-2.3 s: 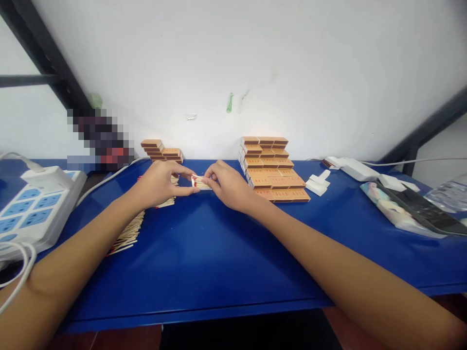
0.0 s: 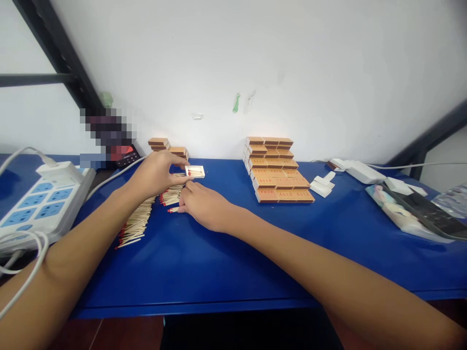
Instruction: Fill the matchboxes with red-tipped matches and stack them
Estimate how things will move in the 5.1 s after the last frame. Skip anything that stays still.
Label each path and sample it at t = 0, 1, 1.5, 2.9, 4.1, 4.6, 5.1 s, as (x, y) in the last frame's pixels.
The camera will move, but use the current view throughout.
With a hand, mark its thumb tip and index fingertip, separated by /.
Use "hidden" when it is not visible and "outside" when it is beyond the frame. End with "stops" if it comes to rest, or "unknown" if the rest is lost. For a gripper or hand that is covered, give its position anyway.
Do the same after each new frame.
white matchbox tray: (195, 171) (208, 184) (207, 180) (192, 166) (207, 181) (199, 172) (198, 174)
small bunch of red-tipped matches: (176, 210) (208, 181) (208, 177) hidden hidden hidden hidden
small bunch of red-tipped matches: hidden hidden hidden (172, 206) (207, 178) hidden hidden
red-tipped match: hidden hidden hidden hidden (182, 205) (182, 205) (180, 215)
left hand: (193, 175)/(190, 169) (207, 189)/(203, 183) (205, 185)/(200, 180) (191, 172)/(187, 164) (205, 187)/(203, 177) (195, 176)/(196, 167) (194, 178)/(195, 170)
right hand: (178, 209)/(183, 207) (210, 181)/(210, 181) (216, 174)/(217, 177) (176, 204)/(177, 207) (210, 178)/(210, 182) (178, 212)/(181, 207) (178, 215)/(188, 214)

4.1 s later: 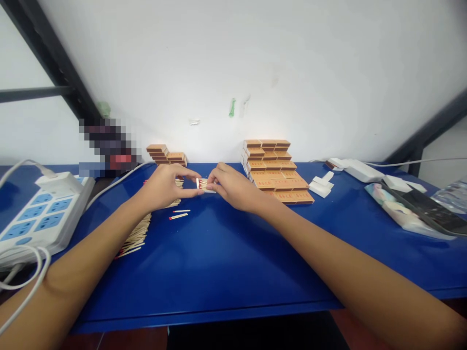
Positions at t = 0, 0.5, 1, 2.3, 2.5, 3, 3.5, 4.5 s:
white matchbox tray: (206, 186) (198, 177) (197, 178) (205, 186) (205, 187) (196, 180) (205, 186) (190, 174)
red-tipped match: (182, 211) (182, 211) (180, 221) (205, 183) hidden hidden hidden hidden
red-tipped match: (179, 216) (179, 216) (179, 216) (179, 216) (179, 216) (184, 222) (206, 183) hidden
left hand: (204, 191)/(202, 182) (194, 181)/(195, 172) (193, 183)/(193, 174) (203, 192)/(202, 185) (203, 191)/(203, 184) (193, 184)/(193, 176) (203, 191)/(203, 182) (187, 178)/(186, 171)
right hand: (209, 182)/(209, 187) (178, 218)/(181, 213) (178, 221)/(188, 219) (207, 183)/(209, 183) (206, 183)/(207, 183) (185, 217)/(191, 220) (208, 183)/(210, 184) (174, 211)/(179, 208)

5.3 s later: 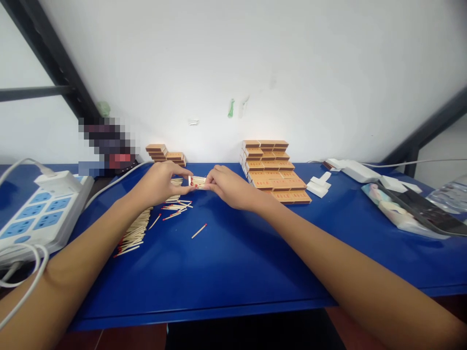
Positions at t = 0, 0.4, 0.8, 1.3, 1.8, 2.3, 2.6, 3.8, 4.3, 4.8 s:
white matchbox tray: (198, 183) (204, 186) (205, 191) stops
small bunch of red-tipped matches: (200, 180) (205, 182) (206, 187) (207, 188) (210, 185) (206, 187) (206, 187) (206, 188) hidden hidden
left hand: (195, 187)/(194, 180) (203, 192)/(200, 184) (204, 196)/(201, 188) stops
right hand: (205, 185)/(207, 189) (206, 183)/(208, 185) (209, 187)/(209, 189) (213, 188)/(216, 191) (218, 181)/(222, 183) (214, 183)/(215, 186) (213, 185)/(214, 190) stops

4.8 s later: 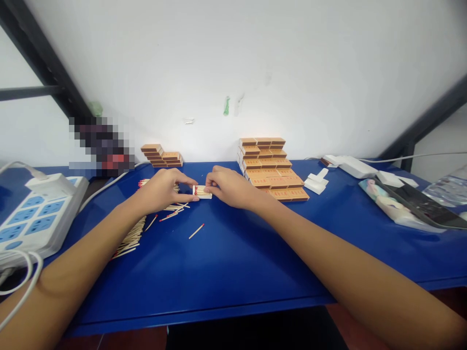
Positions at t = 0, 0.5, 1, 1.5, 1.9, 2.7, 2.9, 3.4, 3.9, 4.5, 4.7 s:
white matchbox tray: (203, 193) (199, 189) (196, 183) (201, 186) (201, 184) (198, 182) (198, 182) (197, 183) (194, 178) stops
red-tipped match: (196, 231) (196, 231) (188, 219) (203, 177) (201, 179) hidden hidden hidden hidden hidden hidden
left hand: (201, 197)/(199, 189) (197, 193)/(195, 187) (193, 189)/(193, 182) (199, 192)/(196, 185) (199, 192)/(197, 181) (196, 189)/(193, 179) (197, 188)/(193, 179) (196, 189)/(195, 184) (187, 182)/(189, 174) stops
right hand: (208, 188)/(209, 191) (196, 201)/(199, 199) (184, 222)/(191, 223) (199, 174)/(198, 175) (201, 175)/(202, 176) (206, 176)/(200, 182) (205, 178)/(198, 180) (204, 184)/(194, 187) (183, 212)/(180, 213) (184, 207)/(183, 212) (185, 206)/(183, 211)

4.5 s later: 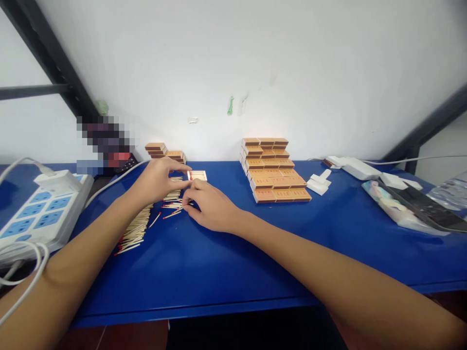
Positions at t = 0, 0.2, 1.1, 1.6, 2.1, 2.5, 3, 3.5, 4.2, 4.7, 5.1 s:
white matchbox tray: (197, 176) (197, 176) (197, 178) (203, 185) (204, 185) (203, 186) (203, 180) (207, 171) (219, 154) (237, 178) (237, 179)
orange matchbox sleeve: (155, 146) (155, 146) (155, 146) (155, 146) (155, 146) (155, 146) (155, 146) (170, 150) (188, 154) (224, 172) (225, 173)
red-tipped match: (171, 215) (171, 215) (173, 220) (205, 180) hidden hidden hidden hidden hidden hidden hidden
left hand: (190, 180)/(192, 173) (191, 180)/(192, 173) (193, 181)/(192, 174) (202, 190)/(200, 183) (203, 190)/(200, 183) (201, 188)/(201, 184) (201, 184)/(204, 178) (175, 160)/(175, 155) (196, 162)/(190, 155) (229, 184)/(222, 174) (231, 185)/(221, 174)
right hand: (187, 205)/(186, 210) (188, 204)/(186, 209) (174, 216)/(180, 218) (208, 178)/(209, 179) (207, 180)/(204, 183) (209, 180)/(203, 184) (205, 192)/(206, 184) (208, 179)/(210, 173) (220, 162)/(224, 158) (239, 187)/(240, 178) (237, 189)/(239, 178)

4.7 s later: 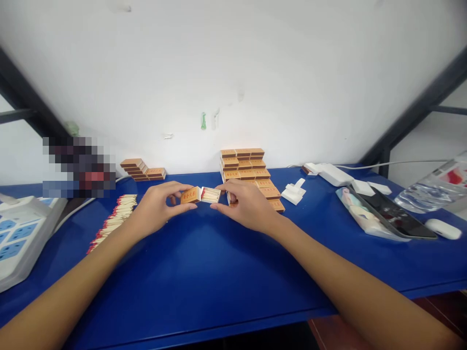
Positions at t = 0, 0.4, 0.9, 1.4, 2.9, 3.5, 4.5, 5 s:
orange matchbox sleeve: (190, 195) (191, 197) (189, 197) (194, 197) (250, 161) (248, 161) (244, 163) (244, 163)
white matchbox tray: (298, 185) (298, 185) (298, 185) (298, 185) (298, 185) (298, 185) (229, 193) (177, 199)
left hand: (199, 204)/(196, 192) (200, 207)/(195, 192) (197, 208)/(193, 192) (195, 211)/(195, 189) (197, 210)/(197, 198) (225, 169)/(216, 175) (156, 192)/(152, 191) (178, 207)/(189, 187)
right hand: (213, 205)/(214, 195) (210, 208)/(213, 196) (209, 211)/(209, 200) (211, 203)/(208, 188) (251, 166)/(251, 158) (246, 165)/(248, 162) (272, 169)/(280, 165) (180, 212)/(159, 188)

